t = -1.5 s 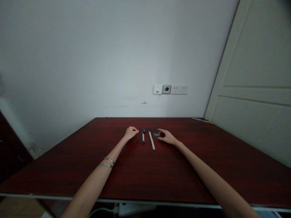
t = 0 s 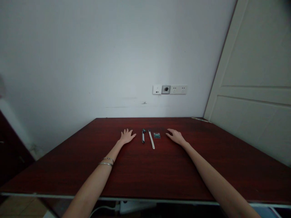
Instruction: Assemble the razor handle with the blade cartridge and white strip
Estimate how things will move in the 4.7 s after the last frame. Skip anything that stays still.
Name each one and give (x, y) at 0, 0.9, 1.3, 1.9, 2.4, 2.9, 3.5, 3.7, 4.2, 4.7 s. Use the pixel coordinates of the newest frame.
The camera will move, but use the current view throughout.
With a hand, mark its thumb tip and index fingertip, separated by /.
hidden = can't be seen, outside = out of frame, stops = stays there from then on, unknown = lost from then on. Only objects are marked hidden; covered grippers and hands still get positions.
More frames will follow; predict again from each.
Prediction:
black and silver razor handle: (143, 137) (143, 137) (143, 137) (143, 135) (149, 129) (155, 130) (154, 133) (154, 133) (155, 137) (155, 138)
small dark razor blade head: (144, 130) (144, 130) (144, 130) (144, 130) (150, 120) (156, 120) (151, 124) (150, 125) (150, 128) (149, 130)
left hand: (136, 134)/(132, 130) (136, 134)/(132, 130) (146, 133)/(141, 135) (144, 137)/(142, 140) (149, 130)/(148, 133) (152, 132)/(153, 135) (143, 122)/(147, 124) (144, 121)/(149, 123) (145, 124)/(152, 125) (145, 124)/(152, 124)
right hand: (166, 134)/(166, 129) (161, 133)/(161, 125) (164, 130)/(163, 125) (163, 131)/(162, 126) (156, 127)/(152, 128) (155, 127)/(152, 128) (151, 129)/(152, 133) (152, 129)/(153, 133) (152, 129)/(152, 135) (151, 130)/(153, 137)

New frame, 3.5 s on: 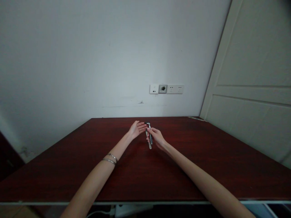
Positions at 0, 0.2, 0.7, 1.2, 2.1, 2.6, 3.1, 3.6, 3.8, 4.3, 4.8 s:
black and silver razor handle: (151, 133) (150, 133) (152, 137) (151, 138) (154, 134) (154, 134) (155, 133) (155, 126) (152, 125) (147, 128) (140, 126)
small dark razor blade head: (148, 124) (147, 125) (146, 128) (146, 130) hidden hidden hidden (139, 136) stops
left hand: (140, 122)/(144, 124) (141, 121)/(146, 122) (142, 124)/(149, 125) (142, 124)/(149, 124) (139, 128)/(140, 126) (140, 132)/(142, 128) (143, 136)/(142, 130) (140, 126)/(142, 125) (145, 128)/(146, 126) (151, 131)/(151, 130) (144, 127)/(143, 127)
right hand: (148, 129)/(149, 133) (148, 128)/(149, 133) (149, 129)/(149, 135) (148, 130)/(149, 136) (150, 127)/(151, 133) (152, 127)/(152, 133) (153, 126)/(152, 132) (154, 121)/(152, 123) (150, 121)/(151, 122) (146, 126)/(148, 126) (151, 134)/(150, 134)

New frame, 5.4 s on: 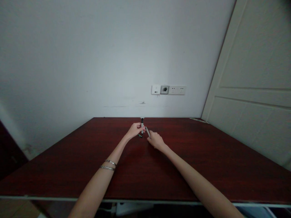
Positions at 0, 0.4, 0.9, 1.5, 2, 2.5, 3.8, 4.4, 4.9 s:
white strip-shaped brush: (149, 133) (155, 120) (154, 121) (150, 123) (150, 123) (151, 123) (151, 126) (154, 124) (156, 123)
right hand: (150, 138)/(149, 134) (163, 124)/(156, 118) (165, 125)/(156, 120) (162, 126)/(154, 120) (163, 127)/(154, 120) (163, 127)/(155, 121) (163, 128)/(154, 123) (166, 128)/(157, 122) (167, 128)/(159, 121)

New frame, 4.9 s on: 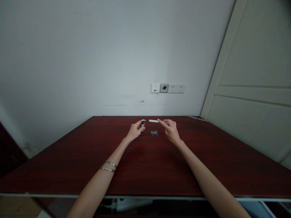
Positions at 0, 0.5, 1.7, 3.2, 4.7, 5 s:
white strip-shaped brush: (155, 121) (150, 117) (155, 119) (152, 118) (155, 120) (153, 120)
left hand: (145, 128)/(144, 127) (150, 128)/(149, 129) stops
right hand: (166, 126)/(158, 119) (159, 122)/(153, 116) (164, 123)/(157, 117) (162, 124)/(156, 117) stops

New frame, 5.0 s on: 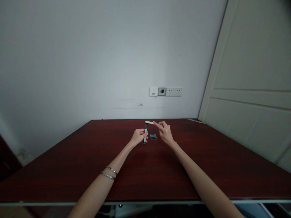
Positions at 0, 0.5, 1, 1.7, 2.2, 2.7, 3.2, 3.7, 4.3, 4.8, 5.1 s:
black and silver razor handle: (145, 133) (146, 132) (145, 132) (142, 130) (142, 128) (141, 128) (140, 127) (145, 127) stops
white strip-shaped brush: (151, 123) (151, 123) (146, 127) (151, 121) (150, 123) (149, 123) (146, 127) (150, 124) (149, 129) (157, 122) (148, 132)
left hand: (149, 133)/(148, 133) (148, 132)/(148, 129) (147, 131)/(148, 129) (146, 131)/(145, 130) (143, 133)/(142, 131) (142, 132)/(141, 130) (141, 131)/(142, 128) (145, 131)/(147, 129) stops
right hand: (161, 128)/(155, 122) (156, 128)/(152, 122) (153, 131)/(149, 125) (158, 128)/(153, 121) (157, 129)/(153, 122) (156, 130)/(151, 123) (154, 131)/(149, 126) (152, 129)/(151, 132) (150, 132)/(150, 136) (156, 126)/(156, 130) (149, 134)/(149, 138)

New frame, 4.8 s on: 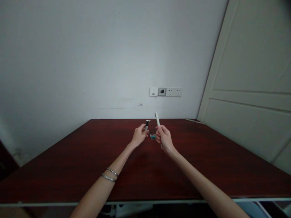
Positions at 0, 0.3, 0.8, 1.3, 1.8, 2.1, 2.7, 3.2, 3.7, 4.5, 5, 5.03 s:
white strip-shaped brush: (158, 122) (149, 131) (150, 127) (151, 127) (148, 130) (147, 130) (154, 124) (154, 126) (152, 129) (152, 130) (150, 134) (150, 133)
right hand: (158, 126)/(157, 130) (151, 134)/(150, 138) (150, 133)/(150, 137) (150, 132)/(150, 136) (149, 133)/(148, 138) (148, 133)/(148, 138) (156, 133)/(153, 127) (157, 135)/(153, 127) (157, 137)/(153, 129) stops

